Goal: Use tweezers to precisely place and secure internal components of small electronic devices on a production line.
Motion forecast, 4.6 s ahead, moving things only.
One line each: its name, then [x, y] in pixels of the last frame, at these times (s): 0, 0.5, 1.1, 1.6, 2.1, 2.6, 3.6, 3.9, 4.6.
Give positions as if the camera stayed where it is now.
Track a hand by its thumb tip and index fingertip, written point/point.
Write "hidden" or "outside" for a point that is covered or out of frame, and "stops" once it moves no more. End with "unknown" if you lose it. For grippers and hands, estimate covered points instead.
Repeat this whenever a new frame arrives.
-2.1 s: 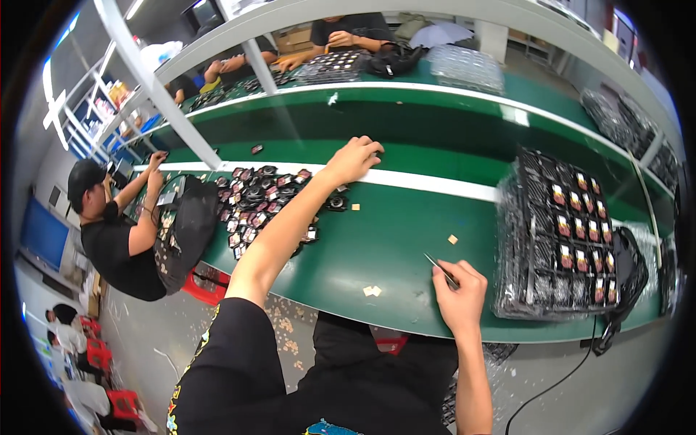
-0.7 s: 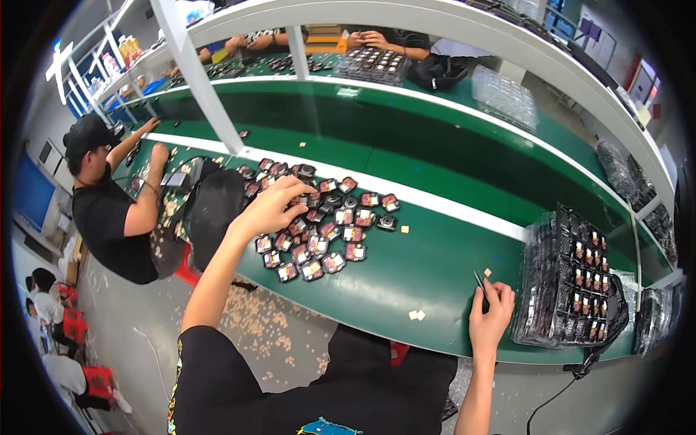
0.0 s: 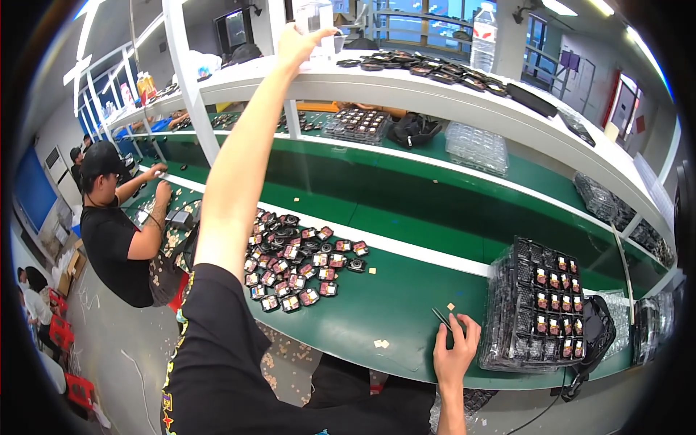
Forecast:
clear plastic bottle: [314, 20] [360, 345] [366, 382] [353, 379] [364, 326] [353, 219] [356, 338] [349, 367] [350, 390]
white bottle cap: hidden [395, 336] [414, 371] [464, 368] hidden hidden [423, 341] [396, 349] [407, 374]
left hand: [320, 29]/[290, 26] [368, 366]/[371, 318] [352, 406]/[377, 373] [319, 407]/[372, 390] [365, 313]/[323, 274] unknown
right hand: [439, 327]/[445, 317] [416, 347]/[427, 352] [394, 366]/[420, 376] [462, 375]/[445, 364] [420, 324]/[414, 341] [417, 319]/[407, 323] [424, 341]/[417, 329] [395, 363]/[397, 326] [394, 363]/[414, 366]

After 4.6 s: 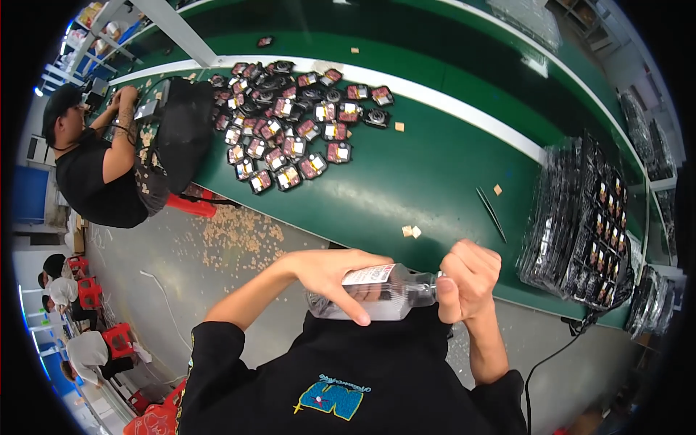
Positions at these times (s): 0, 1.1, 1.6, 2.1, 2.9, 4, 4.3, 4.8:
metal tweezers: [492, 214] [488, 207] [487, 212] [481, 200] [489, 196] [479, 213] [472, 230] [463, 230]
black smartwatch module with red board: [264, 41] [264, 41] [280, 42] [296, 44] [449, 190] [433, 192] [433, 211] [419, 221]
right hand: [431, 272]/[454, 275] [470, 216]/[499, 196] [483, 218]/[497, 204] [483, 212]/[487, 208] [493, 206]/[496, 202] [475, 212]/[480, 202] [468, 225]/[470, 216] [463, 230]/[464, 222]

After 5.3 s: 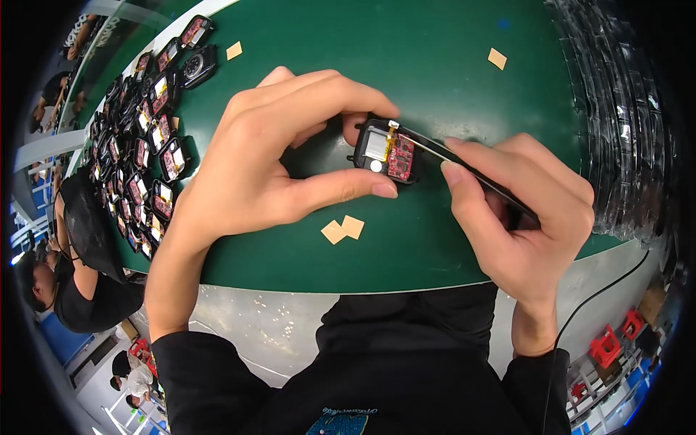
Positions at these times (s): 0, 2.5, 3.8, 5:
metal tweezers: [462, 167] [475, 160] [464, 157] [470, 127]
black smartwatch module with red board: [387, 151] [356, 141] hidden hidden
left hand: [373, 204]/[384, 118] [347, 172]/[357, 106] outside [359, 120]/[392, 65]
right hand: [459, 174]/[453, 149] [463, 157]/[469, 134] [454, 155]/[452, 137] [468, 130]/[467, 109]

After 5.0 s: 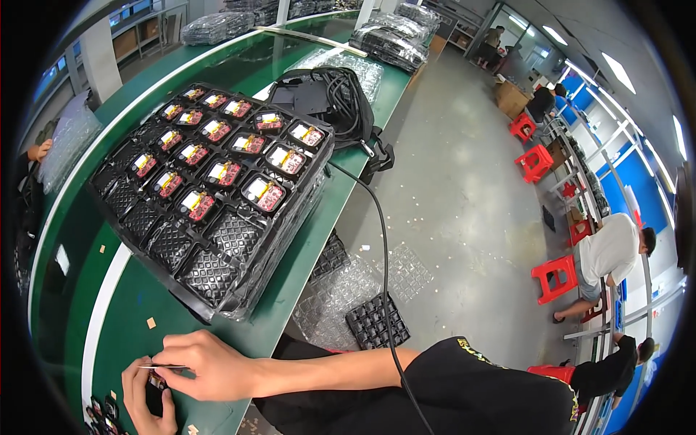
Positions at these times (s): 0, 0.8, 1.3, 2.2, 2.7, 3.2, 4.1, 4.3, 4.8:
metal tweezers: [165, 368] [204, 360] [202, 363] [202, 368] [206, 369] [208, 370] [200, 360] [198, 361] [195, 352]
black smartwatch module with red board: [157, 381] [190, 384] [187, 382] [186, 388] [189, 390] [189, 390] [188, 384] [188, 388] [87, 198]
left hand: [164, 388]/[145, 362] [205, 403]/[175, 371] [203, 406]/[172, 368] [203, 414]/[174, 376] [204, 415]/[177, 378] [205, 416]/[178, 383] [201, 403]/[174, 374] [199, 400]/[176, 378] [81, 212]/[86, 201]
right hand: [164, 371]/[159, 364] [202, 365]/[194, 361] [203, 365]/[192, 364] [205, 368]/[191, 366] [209, 370]/[195, 368] [209, 370]/[195, 371] [201, 365]/[188, 360] [195, 363]/[186, 357] [191, 357]/[182, 351]

